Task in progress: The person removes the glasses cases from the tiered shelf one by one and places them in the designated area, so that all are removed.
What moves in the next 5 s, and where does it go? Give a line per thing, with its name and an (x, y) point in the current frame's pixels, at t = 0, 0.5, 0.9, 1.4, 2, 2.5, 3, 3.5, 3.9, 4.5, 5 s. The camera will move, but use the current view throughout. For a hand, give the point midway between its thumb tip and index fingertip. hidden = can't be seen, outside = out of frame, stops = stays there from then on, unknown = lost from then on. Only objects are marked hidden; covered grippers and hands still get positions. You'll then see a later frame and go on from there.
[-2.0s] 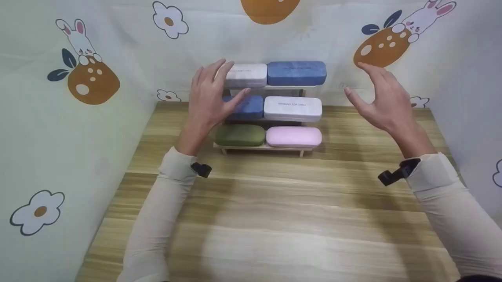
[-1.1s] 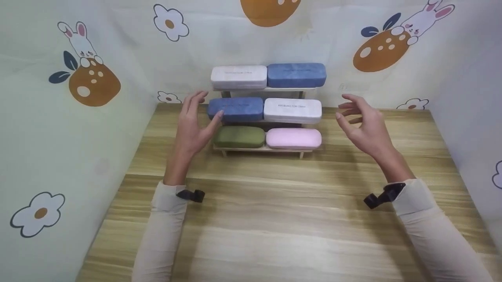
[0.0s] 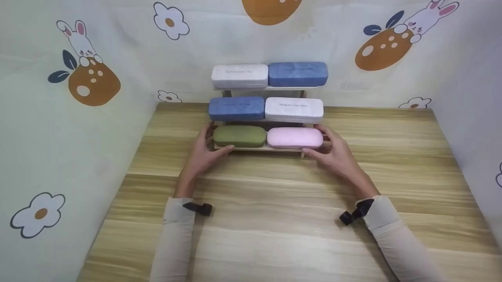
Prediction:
pink glasses case: (295, 138) (295, 138) (295, 137) (297, 137) (309, 138) (327, 137) (333, 135) (341, 124) (338, 116) (338, 112) (338, 110)
right hand: (306, 140) (306, 139) (306, 139) (308, 140) (322, 140) (340, 140) (347, 138) (352, 127) (347, 118) (349, 116) (350, 111)

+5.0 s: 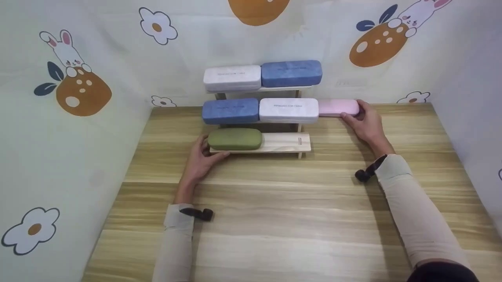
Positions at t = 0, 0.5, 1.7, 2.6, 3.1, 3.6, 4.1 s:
right hand: (347, 109) (350, 110) (316, 131) (280, 140) (259, 141) (248, 141) (245, 140)

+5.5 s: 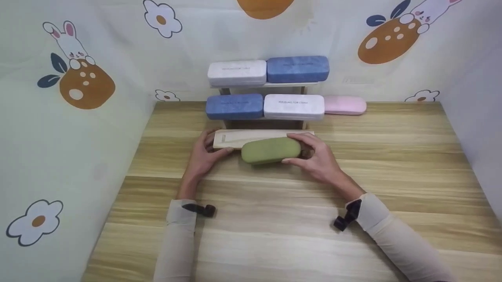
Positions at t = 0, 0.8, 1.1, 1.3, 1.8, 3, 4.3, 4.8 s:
olive green glasses case: (271, 150) (313, 146) (323, 144) (332, 140) (354, 131) (396, 110) (392, 108) (391, 107)
right hand: (282, 150) (327, 147) (337, 145) (346, 142) (368, 134) (410, 114) (407, 109) (406, 108)

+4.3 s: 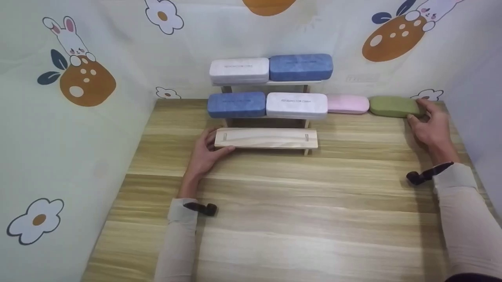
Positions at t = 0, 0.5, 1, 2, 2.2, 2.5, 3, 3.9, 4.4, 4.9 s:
white glasses case: (296, 105) (296, 105) (296, 105) (296, 105) (296, 105) (296, 105) (297, 105) (304, 110) (313, 116) (335, 113)
right hand: (411, 108) (410, 107) (395, 102) (333, 105) (325, 106) (317, 106) (312, 107) (319, 112) (330, 118) (353, 116)

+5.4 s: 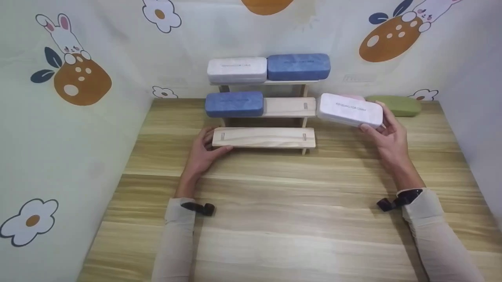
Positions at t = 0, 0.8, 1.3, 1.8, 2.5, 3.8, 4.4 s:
white glasses case: (350, 111) (345, 120) (343, 123) (344, 124) (341, 119) stops
right hand: (365, 117) (359, 123) (356, 124) (359, 127) (356, 122) (331, 115) (283, 112)

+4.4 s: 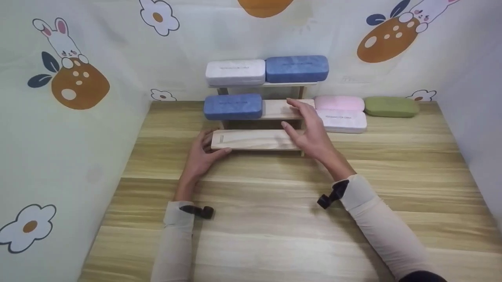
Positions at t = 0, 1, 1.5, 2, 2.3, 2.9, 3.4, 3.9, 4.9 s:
blue glasses case: (233, 107) (233, 106) (234, 107) (242, 106) (251, 107) (273, 111) (297, 116) (324, 114) (358, 113)
right hand: (282, 114) (251, 106) (250, 107) (257, 108) (266, 108) (292, 113) (316, 118) (343, 117) (377, 120)

